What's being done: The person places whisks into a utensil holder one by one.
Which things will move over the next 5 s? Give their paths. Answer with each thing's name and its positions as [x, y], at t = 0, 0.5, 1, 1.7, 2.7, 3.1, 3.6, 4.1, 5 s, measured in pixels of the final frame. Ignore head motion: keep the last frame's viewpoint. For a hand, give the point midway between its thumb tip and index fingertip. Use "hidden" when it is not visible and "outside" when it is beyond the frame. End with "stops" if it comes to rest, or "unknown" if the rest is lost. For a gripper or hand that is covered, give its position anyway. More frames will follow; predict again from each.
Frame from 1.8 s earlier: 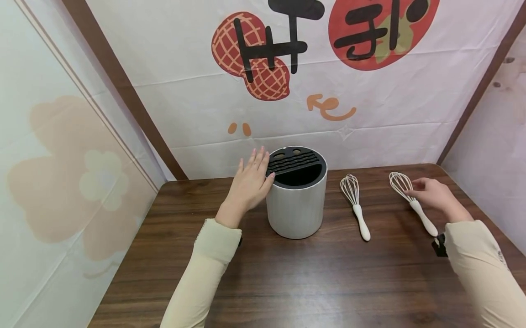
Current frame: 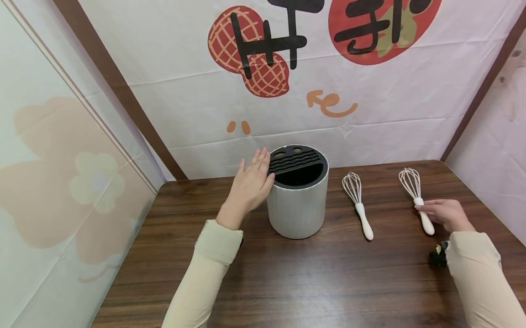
white wire whisk: [417, 200] [420, 201] [422, 200] [413, 193] [407, 181] [414, 176] [411, 174] [412, 173] [407, 166]
right hand: [405, 206] [407, 206] [410, 205] [403, 199] [396, 187] [400, 183] [399, 181] [399, 181] [395, 176]

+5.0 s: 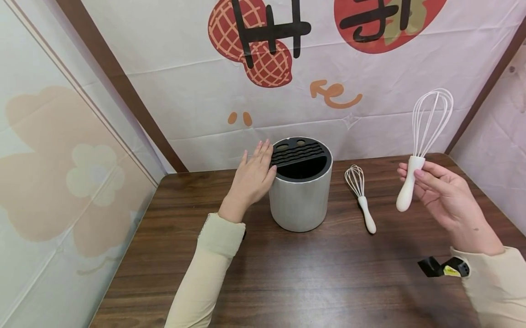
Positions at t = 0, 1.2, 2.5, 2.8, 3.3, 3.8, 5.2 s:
white wire whisk: [417, 159] [390, 146] [359, 140] [351, 138] [340, 136] [327, 131] [301, 141]
right hand: [402, 169] [375, 157] [345, 150] [337, 148] [325, 144] [314, 139] [287, 145]

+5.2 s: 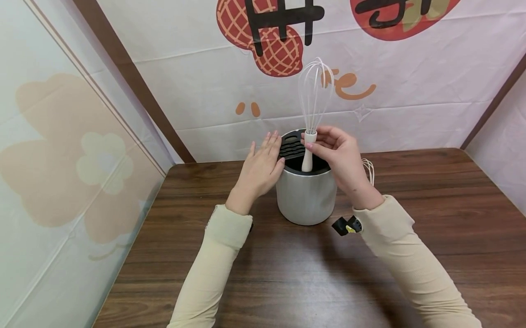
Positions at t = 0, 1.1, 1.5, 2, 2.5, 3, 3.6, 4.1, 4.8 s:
white wire whisk: [311, 134] [310, 146] [309, 150] [310, 153] [308, 156] [308, 157] [307, 158] [306, 159] [305, 162]

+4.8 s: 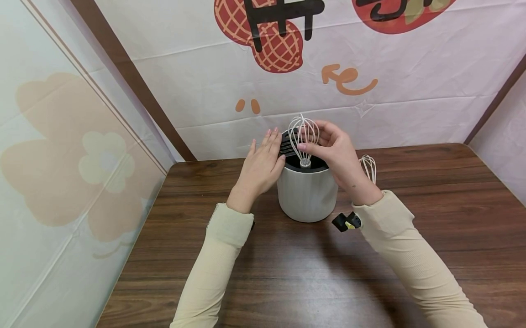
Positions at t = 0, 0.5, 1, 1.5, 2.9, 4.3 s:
right hand: [292, 135] [292, 134] [292, 134] [292, 135] [351, 134] [380, 170]

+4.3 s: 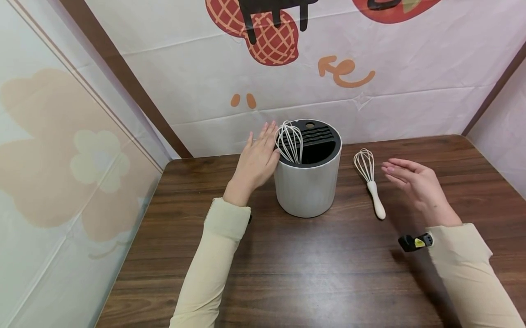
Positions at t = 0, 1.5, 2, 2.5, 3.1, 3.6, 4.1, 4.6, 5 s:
white wire whisk: [372, 184] [372, 184] [372, 184] [376, 184] [384, 183] [388, 180] stops
right hand: [378, 164] [369, 188] [363, 189] [360, 195] [364, 192] [369, 188] stops

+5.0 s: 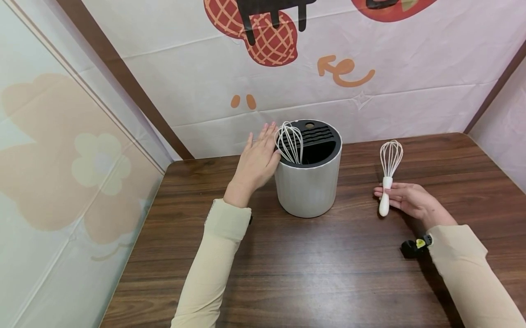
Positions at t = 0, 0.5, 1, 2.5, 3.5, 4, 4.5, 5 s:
white wire whisk: [388, 179] [386, 177] [386, 176] [383, 164] [381, 160] [379, 158] [374, 156] [368, 153]
right hand: [372, 186] [369, 185] [368, 184] [366, 175] [364, 172] [361, 170] [356, 168] [351, 166]

